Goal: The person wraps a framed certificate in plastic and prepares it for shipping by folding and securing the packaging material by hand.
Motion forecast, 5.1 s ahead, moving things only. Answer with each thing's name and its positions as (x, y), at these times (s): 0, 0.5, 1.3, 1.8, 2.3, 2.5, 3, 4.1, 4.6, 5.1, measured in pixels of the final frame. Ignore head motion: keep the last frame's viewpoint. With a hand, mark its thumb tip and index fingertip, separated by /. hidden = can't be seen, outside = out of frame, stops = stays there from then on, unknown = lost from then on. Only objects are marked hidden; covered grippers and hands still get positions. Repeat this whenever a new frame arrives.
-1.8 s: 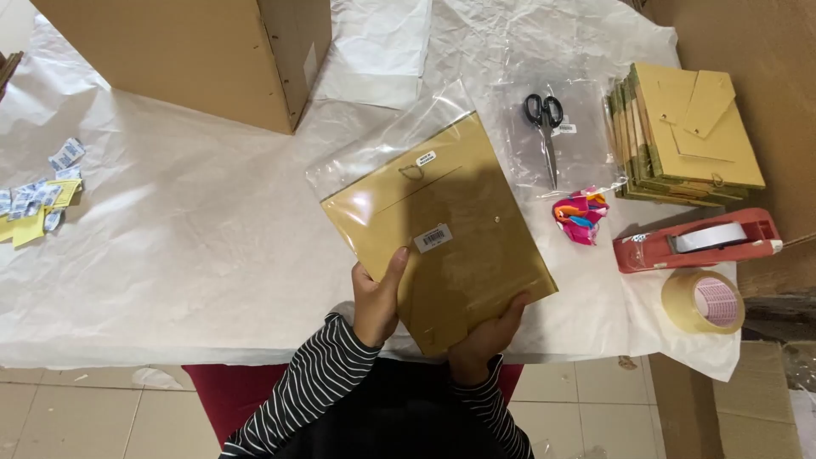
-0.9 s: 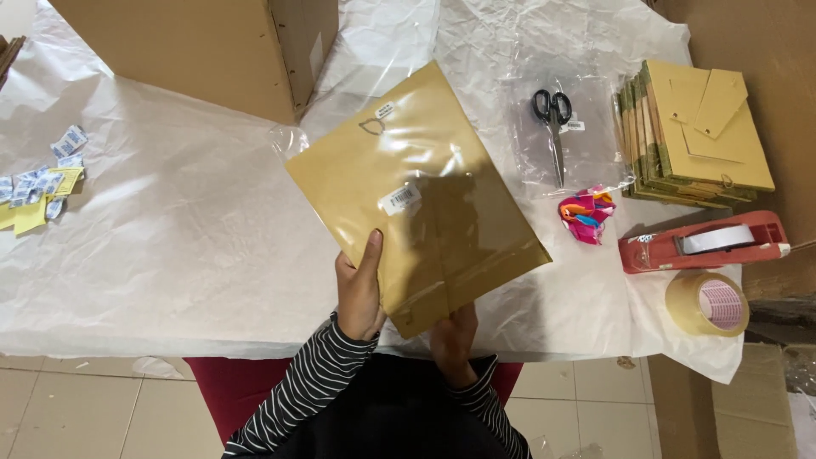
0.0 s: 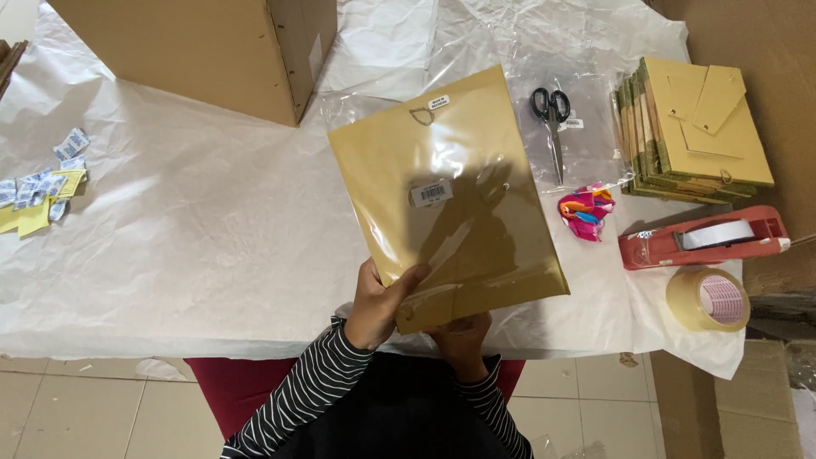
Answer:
photo frame in clear plastic sleeve: (446, 199) (458, 202) (504, 293) (476, 267) (489, 181) (476, 170) (464, 144) (443, 145) (450, 149) (468, 139)
left hand: (435, 262)/(429, 235) (432, 263)/(423, 238) (369, 278)/(421, 224) (406, 189)/(387, 112) (419, 63)/outside (393, 36)/outside (383, 10)/outside (407, 47)/(406, 1) (410, 54)/(410, 8) (444, 80)/(453, 48)
right hand: (419, 325)/(455, 282) (414, 319)/(459, 277) (554, 320)/(560, 299) (554, 225)/(643, 167) (625, 119)/(699, 67) (631, 86)/(682, 38) (592, 73)/(610, 30) (533, 113)/(549, 117) (542, 115)/(547, 122) (558, 103)/(568, 110)

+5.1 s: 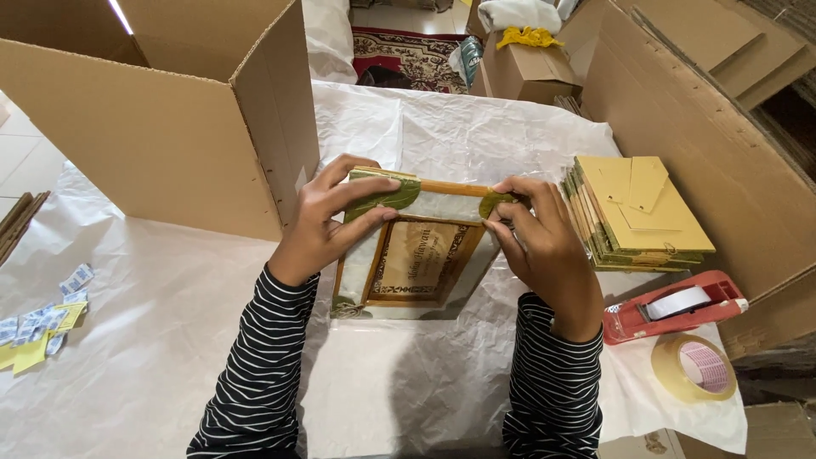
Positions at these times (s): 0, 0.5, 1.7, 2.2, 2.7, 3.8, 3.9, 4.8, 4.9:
photo frame in clear plastic sleeve: (420, 251) (419, 249) (437, 259) (440, 262) (450, 268) (445, 267) (443, 270) (438, 274) (437, 274)
left hand: (393, 210)/(396, 188) (397, 206)/(402, 202) (423, 229)/(419, 225) (420, 232)/(416, 230) (435, 244)/(442, 236) (395, 226)/(393, 213) stops
right hand: (487, 217)/(496, 220) (473, 221)/(488, 219) (485, 233)/(491, 232) (489, 234)/(490, 233) (492, 239)/(493, 238) (492, 240)/(502, 237) (494, 240)/(502, 238) (489, 235)/(495, 236) (490, 234)/(495, 235)

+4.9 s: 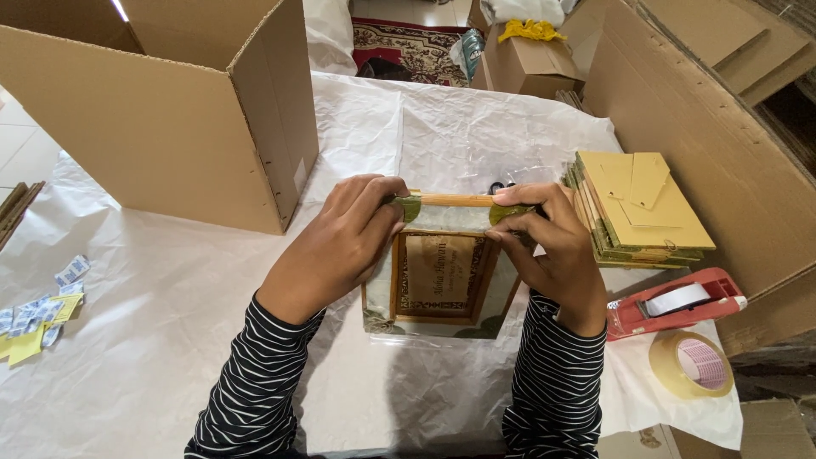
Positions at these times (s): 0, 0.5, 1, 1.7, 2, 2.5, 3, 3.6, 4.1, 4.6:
photo frame in clear plastic sleeve: (440, 270) (455, 263) (461, 265) (455, 272) (436, 271) (422, 246) (412, 236) (414, 272) (435, 165) (468, 178)
left hand: (401, 223)/(399, 204) (383, 218)/(375, 198) (406, 227)/(414, 213) (455, 240)/(444, 229) (446, 239)/(438, 227) (431, 210)/(423, 204) (398, 202)/(382, 203) (418, 226)/(412, 186) (291, 179)/(275, 162) (346, 226)/(318, 217)
right hand: (494, 230)/(499, 231) (504, 230)/(510, 227) (517, 228)/(525, 232) (496, 243)/(506, 238) (479, 236)/(492, 238) (462, 212)/(470, 211) (491, 212)/(516, 167) (440, 233)/(461, 205) (450, 248)/(476, 223) (379, 262)/(401, 225)

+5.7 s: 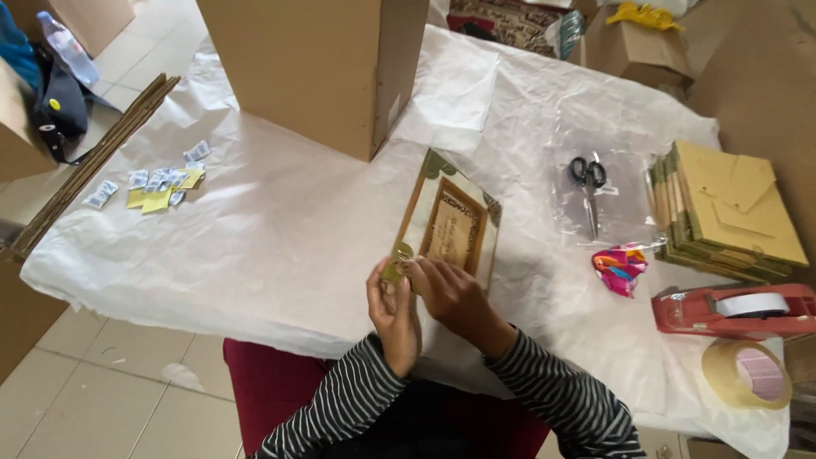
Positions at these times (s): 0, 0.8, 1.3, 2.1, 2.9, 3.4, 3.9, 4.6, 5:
photo frame in clear plastic sleeve: (451, 233) (468, 242) (471, 245) (474, 243) (478, 248) (478, 252) (479, 247) (473, 254) (469, 259)
left hand: (404, 274)/(386, 257) (432, 318)/(433, 273) (428, 319)/(434, 289) (433, 317)/(433, 289) (432, 306)/(432, 287) (428, 305)/(434, 287) (429, 302)/(430, 291) (443, 325)/(442, 268) (435, 333)/(437, 287)
right hand: (416, 273)/(411, 264) (443, 293)/(443, 292) (457, 296)/(455, 290) (476, 306)/(474, 297) (481, 320)/(510, 291) (453, 318)/(455, 307) (459, 319)/(458, 306) (451, 326)/(457, 317) (494, 342)/(516, 290)

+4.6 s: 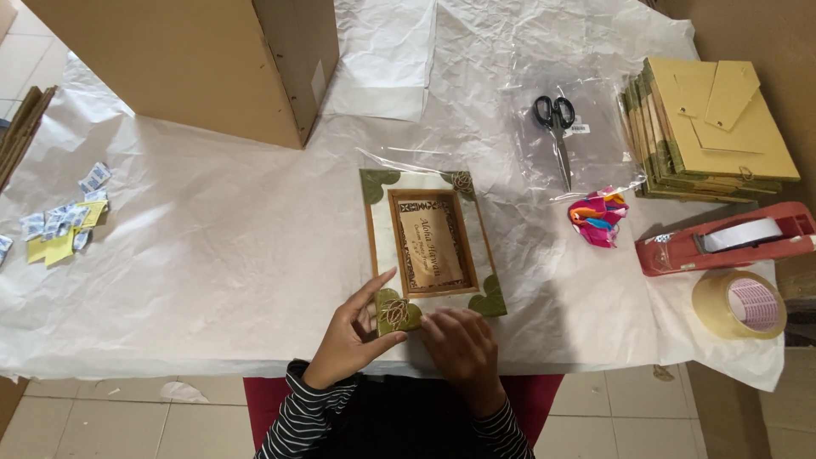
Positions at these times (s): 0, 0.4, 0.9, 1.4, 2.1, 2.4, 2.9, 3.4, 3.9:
left hand: (408, 334)/(397, 269) (401, 344)/(395, 293) (394, 338)/(390, 298) (393, 330)/(389, 297) (384, 328)/(377, 300) (384, 330)/(377, 298) (397, 336)/(390, 305) (397, 335)/(390, 299) (396, 335)/(390, 297)
right hand: (419, 330)/(423, 321) (471, 332)/(486, 272) (479, 339)/(488, 279) (479, 331)/(490, 292) (482, 322)/(490, 299) (483, 324)/(491, 307) (429, 315)/(425, 291) (407, 317)/(403, 305) (407, 311)/(406, 303)

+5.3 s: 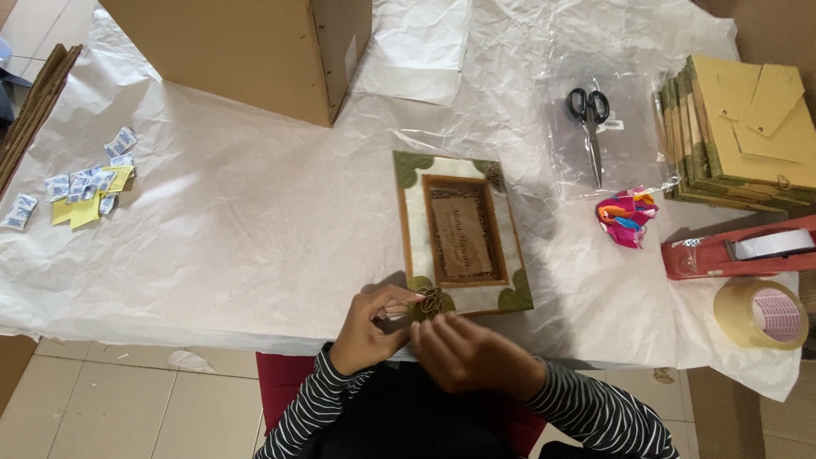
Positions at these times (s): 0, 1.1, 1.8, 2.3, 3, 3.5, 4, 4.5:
left hand: (422, 324)/(423, 298) (418, 323)/(406, 276) (425, 314)/(410, 271) (422, 312)/(406, 271) (421, 313)/(407, 271) (426, 313)/(422, 276) (427, 314)/(426, 281) (430, 321)/(422, 287)
right hand: (415, 348)/(413, 327) (410, 304)/(409, 300) (435, 292)/(428, 285) (432, 298)/(425, 286) (428, 294)/(432, 286) (429, 301)/(432, 291) (430, 307)/(430, 292) (441, 294)/(442, 284)

